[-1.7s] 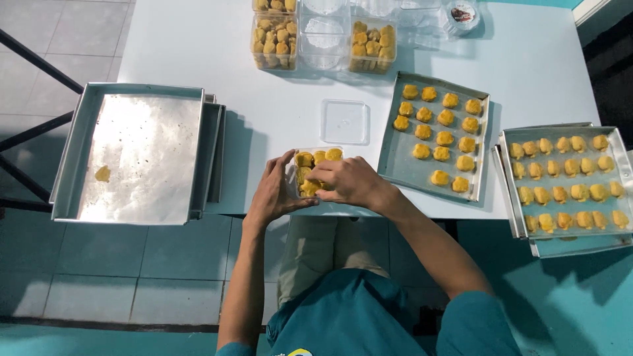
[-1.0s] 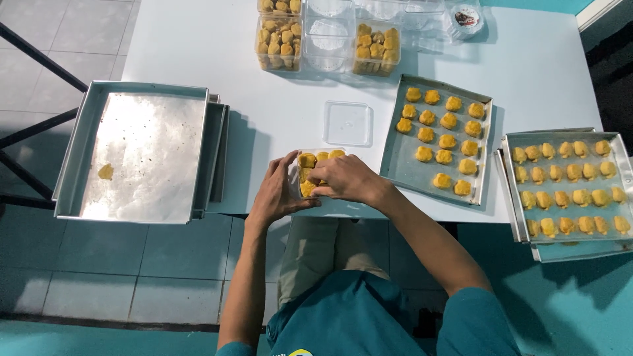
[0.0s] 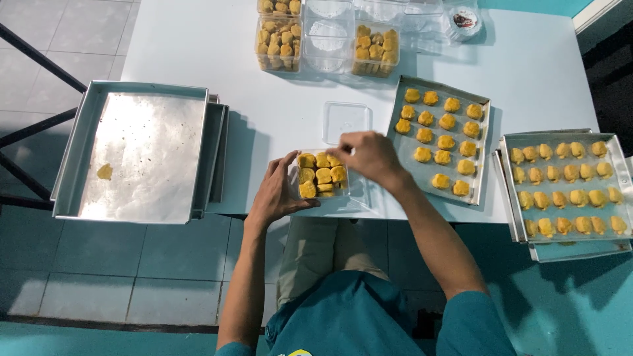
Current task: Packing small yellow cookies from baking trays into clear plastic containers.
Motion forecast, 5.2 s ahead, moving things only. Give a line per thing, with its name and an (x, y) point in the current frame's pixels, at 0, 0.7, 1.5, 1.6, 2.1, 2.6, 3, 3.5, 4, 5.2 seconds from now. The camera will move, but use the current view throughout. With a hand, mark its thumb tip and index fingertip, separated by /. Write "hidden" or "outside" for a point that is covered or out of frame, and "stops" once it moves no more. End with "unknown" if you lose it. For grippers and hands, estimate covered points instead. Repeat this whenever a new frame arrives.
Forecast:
clear square plastic lid: (347, 122) (345, 123) (347, 125) (347, 125) (350, 126) (355, 118) (327, 165) (321, 172) (322, 171) (324, 177)
right hand: (330, 150)/(343, 157) (345, 148)/(357, 124) (347, 150)/(355, 123) (346, 151)/(356, 123) (347, 150)/(360, 122) (354, 146)/(367, 117) (339, 196)/(333, 161) (336, 201)/(327, 166) (333, 201)/(328, 159) (330, 209)/(327, 156)

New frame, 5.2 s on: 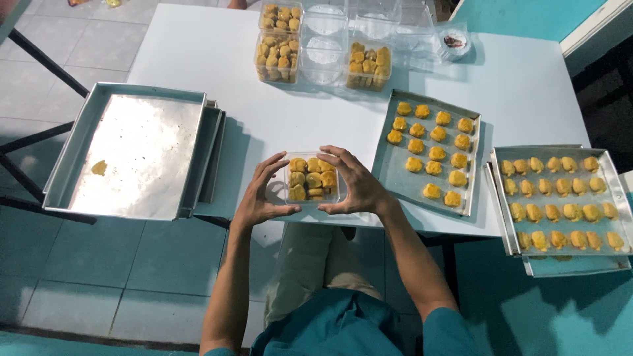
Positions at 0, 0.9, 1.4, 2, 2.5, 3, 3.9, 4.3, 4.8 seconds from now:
clear square plastic lid: (314, 176) (342, 130) stops
small yellow cookie: (395, 136) (395, 136) (397, 136) (395, 144) (398, 149) (390, 143) (314, 164) (315, 164) (311, 169)
right hand: (320, 210)/(318, 157) (340, 154)/(348, 127) (393, 145)/(400, 135) (403, 151)/(397, 136) (404, 152)/(401, 142) (389, 151)/(401, 141) (308, 172)/(310, 155) (308, 171)/(309, 158) (291, 181)/(290, 152)

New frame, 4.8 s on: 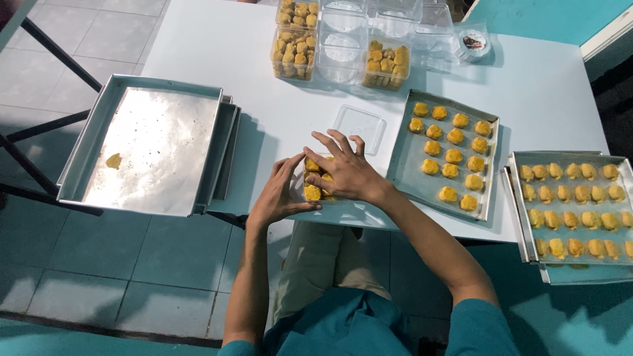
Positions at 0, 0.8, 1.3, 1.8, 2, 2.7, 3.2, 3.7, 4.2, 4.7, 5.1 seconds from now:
clear square plastic lid: (359, 129) (359, 129) (359, 129) (359, 129) (359, 129) (359, 129) (357, 129) (355, 130) (361, 132) (335, 170) (330, 175)
small yellow cookie: (325, 168) (329, 164) (386, 140) (418, 177) (423, 184) stops
right hand: (306, 180)/(305, 151) (319, 173)/(318, 157) (387, 151)/(396, 140) (415, 186)/(427, 177) (417, 193)/(435, 186) (371, 161)/(384, 165) (355, 153)/(370, 127) (357, 154)/(367, 128) (363, 156)/(375, 126) (349, 200)/(337, 162) (344, 205)/(332, 164)

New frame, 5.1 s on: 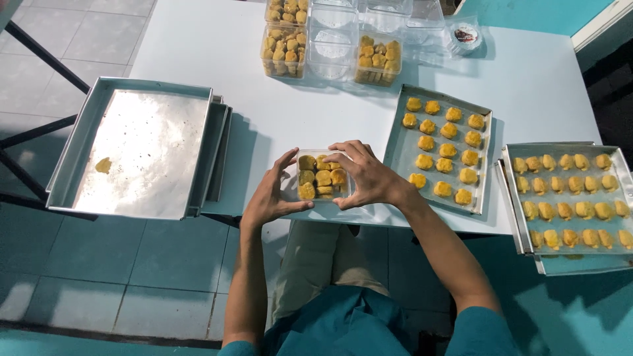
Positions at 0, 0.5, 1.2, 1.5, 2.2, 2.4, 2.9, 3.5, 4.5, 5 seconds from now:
clear plastic container filled with cookies: (321, 177) (323, 176) (323, 175) (322, 175) (323, 178) (322, 177) (319, 166) (265, 35) outside outside
clear square plastic lid: (322, 173) (323, 174) (322, 173) (321, 173) (322, 175) (321, 173) (319, 164) (265, 31) outside outside
left hand: (316, 206)/(297, 146) (314, 206)/(300, 153) (315, 203)/(300, 156) (312, 203)/(302, 154) (312, 212)/(295, 148) (315, 216)/(294, 148) (314, 185)/(290, 162) (262, 50)/(242, 49) outside outside
right hand: (338, 203)/(325, 161) (333, 202)/(326, 155) (324, 194)/(333, 147) (324, 197)/(335, 148) (321, 211)/(337, 149) (321, 205)/(341, 145) (319, 204)/(357, 140) (320, 205)/(344, 143) (320, 195)/(345, 136) (321, 194)/(344, 137)

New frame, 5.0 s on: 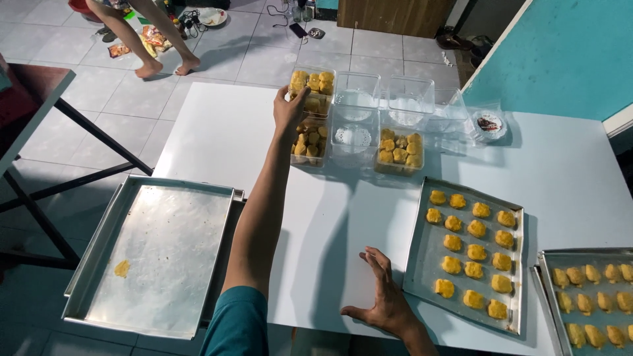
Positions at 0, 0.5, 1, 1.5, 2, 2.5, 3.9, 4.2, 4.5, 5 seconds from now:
metal baking tray with cookies: (465, 251) (465, 251) (465, 251) (465, 251) (465, 251) (465, 251) (465, 251) (464, 255) (472, 255) (479, 257)
left hand: (307, 88)/(293, 86) (309, 93)/(294, 95) (306, 94)/(296, 100) (303, 92)/(287, 105) (298, 96)/(286, 91) (300, 95)/(287, 96) (313, 287)/(311, 290) (315, 291)/(311, 294) (314, 292)/(311, 294) (311, 296)/(310, 300)
right hand: (342, 313)/(367, 253) (341, 314)/(365, 253) (341, 315)/(365, 255) (341, 314)/(365, 254) (342, 312)/(365, 255) (343, 309)/(366, 254) (348, 298)/(361, 301) (354, 294)/(360, 292) (363, 290)/(368, 287) (371, 296)/(376, 292)

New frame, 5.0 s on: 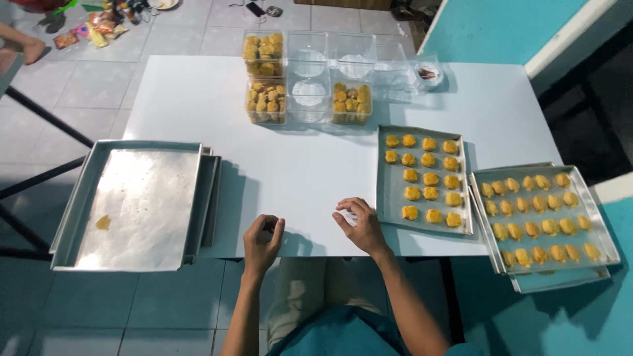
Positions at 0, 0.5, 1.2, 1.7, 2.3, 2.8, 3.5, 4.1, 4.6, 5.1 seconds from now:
empty clear plastic container with paper doily: (393, 68) (393, 68) (393, 68) (393, 68) (383, 68) (383, 73) (357, 138) (314, 211) (312, 214) (309, 213)
clear square plastic lid: (394, 57) (394, 57) (394, 57) (394, 57) (384, 59) (384, 64) (358, 130) (314, 207) (312, 208) (343, 166)
left hand: (281, 221)/(281, 225) (233, 252)/(237, 257) (224, 264)/(216, 253) (218, 258)/(209, 250) (216, 262)/(205, 259) (213, 262)/(201, 258) (256, 255)/(238, 248) (311, 241)/(286, 186) (311, 242)/(286, 186) (307, 245)/(283, 188)
right hand: (332, 214)/(337, 212) (285, 224)/(288, 221) (305, 121)/(308, 121) (387, 73)/(401, 63) (361, 78)/(388, 67) (363, 78)/(395, 71) (362, 162)/(385, 139) (336, 238)/(335, 201) (322, 234)/(307, 189) (347, 194)/(343, 155)

